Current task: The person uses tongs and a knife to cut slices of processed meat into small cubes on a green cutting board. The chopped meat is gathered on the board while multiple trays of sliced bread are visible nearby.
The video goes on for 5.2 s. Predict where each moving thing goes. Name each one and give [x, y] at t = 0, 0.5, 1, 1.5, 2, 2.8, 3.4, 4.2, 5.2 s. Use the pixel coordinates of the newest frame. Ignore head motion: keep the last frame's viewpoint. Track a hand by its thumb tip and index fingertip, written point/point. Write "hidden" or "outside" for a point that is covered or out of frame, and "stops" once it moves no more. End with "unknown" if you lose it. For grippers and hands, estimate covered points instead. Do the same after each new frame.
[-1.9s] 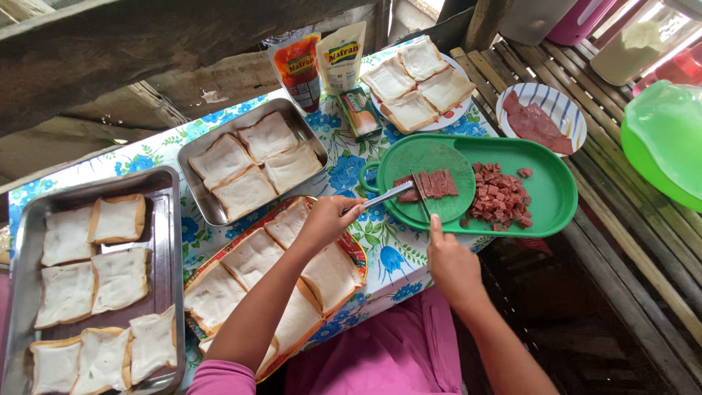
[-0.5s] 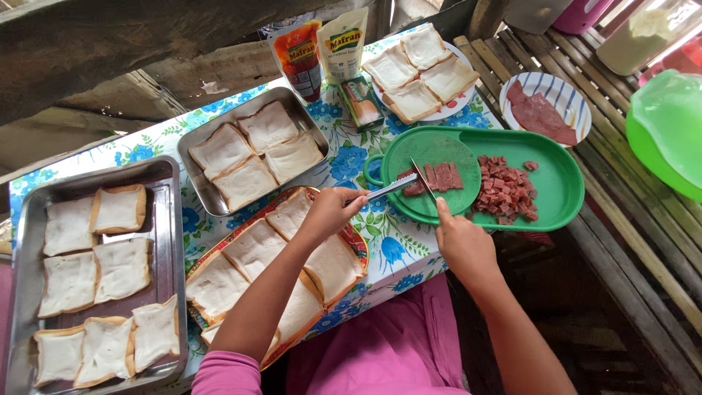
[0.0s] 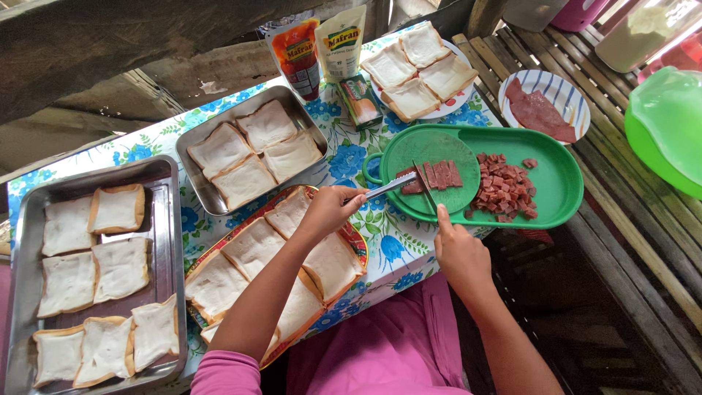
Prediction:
left hand: [365, 199]/[367, 192] [362, 194]/[367, 188] [357, 201]/[361, 196] [357, 201]/[360, 195] [357, 199]/[361, 194] [358, 201]/[361, 196] [352, 195]/[358, 192] stops
right hand: [437, 236]/[442, 206] [442, 234]/[446, 206] [433, 239]/[437, 210] [430, 240]/[435, 210] [428, 227]/[431, 196] [435, 240]/[438, 210] [433, 239]/[436, 210] [431, 235]/[429, 202] [431, 239]/[433, 207]

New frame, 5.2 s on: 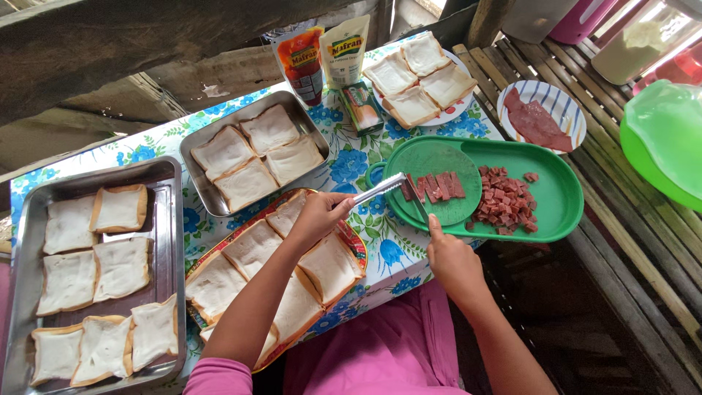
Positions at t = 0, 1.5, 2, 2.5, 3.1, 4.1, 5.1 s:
metal tongs: [375, 191] [375, 197] [375, 197] [375, 186] [381, 114] [406, 87] [408, 48]
black-handled kitchen knife: [420, 205] [422, 210] [423, 212] [419, 209] [522, 123] [483, 76] [497, 42]
left hand: [354, 200]/[358, 196] [353, 208]/[357, 202] [353, 208]/[357, 201] [349, 200]/[357, 201] [365, 145]/[371, 135] [395, 105]/[393, 102] [398, 64]/[394, 65]
right hand: [431, 247]/[434, 215] [436, 257]/[438, 224] [434, 257]/[438, 225] [431, 252]/[432, 221] [515, 149]/[509, 151] [483, 101]/[480, 93] [479, 60]/[479, 50]

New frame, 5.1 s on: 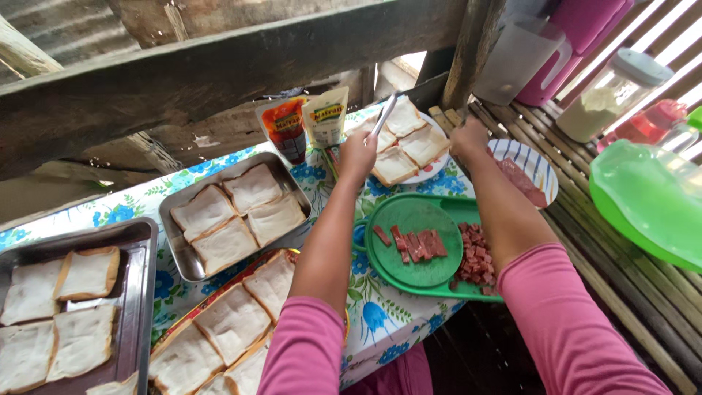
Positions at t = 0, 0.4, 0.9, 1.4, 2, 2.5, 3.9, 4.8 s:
metal tongs: [383, 117] [377, 127] [191, 239] outside outside hidden [360, 254] [377, 249]
black-handled kitchen knife: [465, 112] [427, 109] [310, 201] hidden hidden hidden [445, 287] [424, 287]
left hand: [374, 132]/[371, 131] [362, 147]/[362, 142] [174, 295]/[176, 274] outside outside outside/[27, 386] [342, 267]/[342, 262] [355, 262]/[355, 259]
right hand: [450, 127]/[450, 117] [435, 135]/[431, 120] [312, 230]/[308, 200] [157, 363]/[126, 349] [164, 328]/[142, 312] [211, 262]/[203, 246] [463, 331]/[461, 305] [442, 316]/[434, 296]

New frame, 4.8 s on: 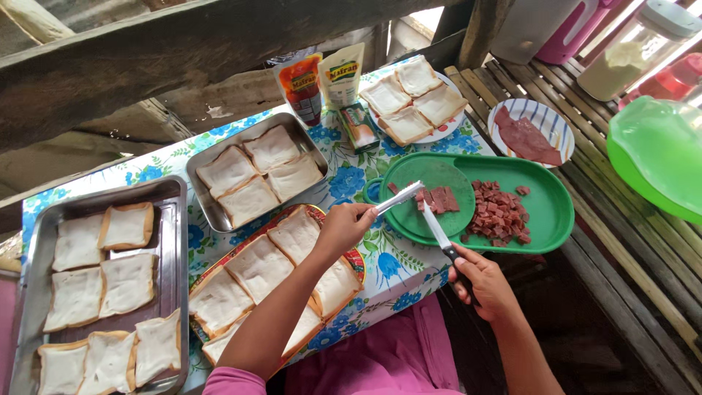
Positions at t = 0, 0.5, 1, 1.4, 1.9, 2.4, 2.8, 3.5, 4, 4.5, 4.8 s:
metal tongs: [396, 199] [422, 201] [421, 204] [418, 180] [422, 186] [417, 203] [416, 202] [66, 275] [5, 386] outside outside
black-handled kitchen knife: [441, 236] [471, 234] [468, 219] [479, 236] [471, 238] [476, 236] [474, 217] [320, 197] [74, 389] [157, 290] [195, 245]
left hand: [376, 210]/[374, 209] [402, 212]/[401, 208] [400, 214]/[399, 213] [399, 191]/[400, 195] [400, 194]/[398, 198] [395, 213]/[393, 212] [391, 214]/[392, 213] [81, 320]/[92, 317] outside outside outside
right hand: [459, 262]/[450, 245] [493, 258]/[483, 242] [482, 242]/[477, 222] [496, 271]/[498, 247] [498, 269]/[486, 251] [503, 267]/[493, 247] [499, 242]/[488, 226] [339, 226]/[329, 199] [156, 388]/[127, 370] [186, 241]/[159, 237] [199, 215]/[187, 210]

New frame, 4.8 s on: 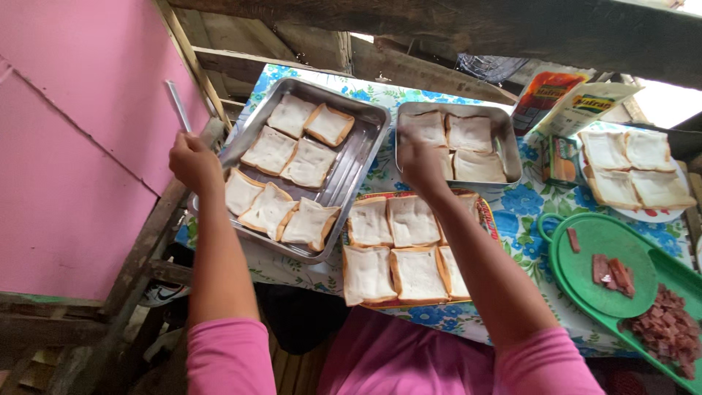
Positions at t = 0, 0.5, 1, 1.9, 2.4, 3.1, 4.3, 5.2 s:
metal tongs: [179, 110] [363, 141] [559, 203] [539, 251] [572, 269] [578, 270] [578, 273] [605, 285]
black-handled kitchen knife: [388, 179] [445, 158] outside [584, 297] [593, 319] [650, 346] [617, 324] [644, 342]
bunch of processed meat strips: [612, 274] [612, 274] [612, 274] [612, 274] [631, 291] [633, 289] [629, 293] [640, 295]
left hand: [214, 136]/[220, 142] [345, 160]/[345, 156] [525, 213]/[522, 207] [514, 256]/[512, 250] [543, 272]/[542, 265] [551, 270]/[551, 266] [552, 267]/[536, 279] [579, 279]/[562, 290]
right hand: [393, 157]/[385, 146] [449, 192]/[450, 172] outside [592, 337]/[591, 314] [599, 358]/[598, 333] [650, 388]/[658, 366] [606, 373]/[624, 349] outside/[654, 366]

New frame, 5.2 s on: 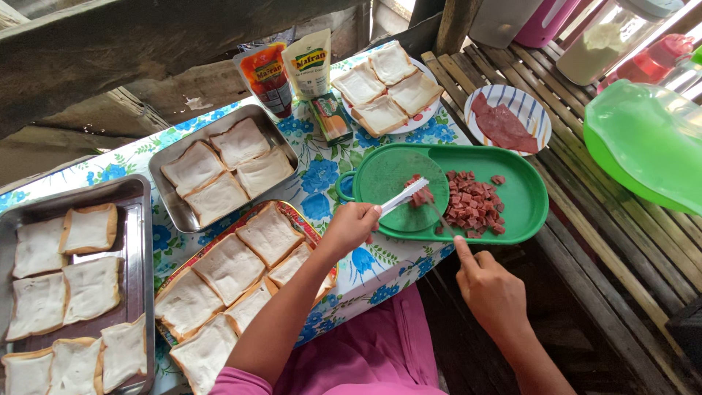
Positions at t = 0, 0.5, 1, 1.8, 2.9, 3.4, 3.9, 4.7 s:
metal tongs: [400, 197] [392, 195] [386, 183] [402, 229] [380, 207] [373, 201] [371, 200] [387, 216]
black-handled kitchen knife: [444, 223] [442, 225] [450, 211] [435, 199] [445, 226] [462, 232] [442, 232] [454, 199]
left hand: [380, 207]/[380, 223] [372, 188]/[367, 204] [362, 192]/[358, 210] [380, 243]/[393, 242] [361, 222]/[368, 231] [354, 217]/[361, 224] [352, 223]/[360, 230] [367, 235]/[374, 234]
right hand: [462, 270]/[458, 238] [462, 269]/[451, 240] [467, 247]/[466, 223] [467, 234]/[457, 209] [485, 262]/[473, 235] [479, 266]/[480, 243] [459, 269]/[460, 246] [486, 224]/[475, 206]

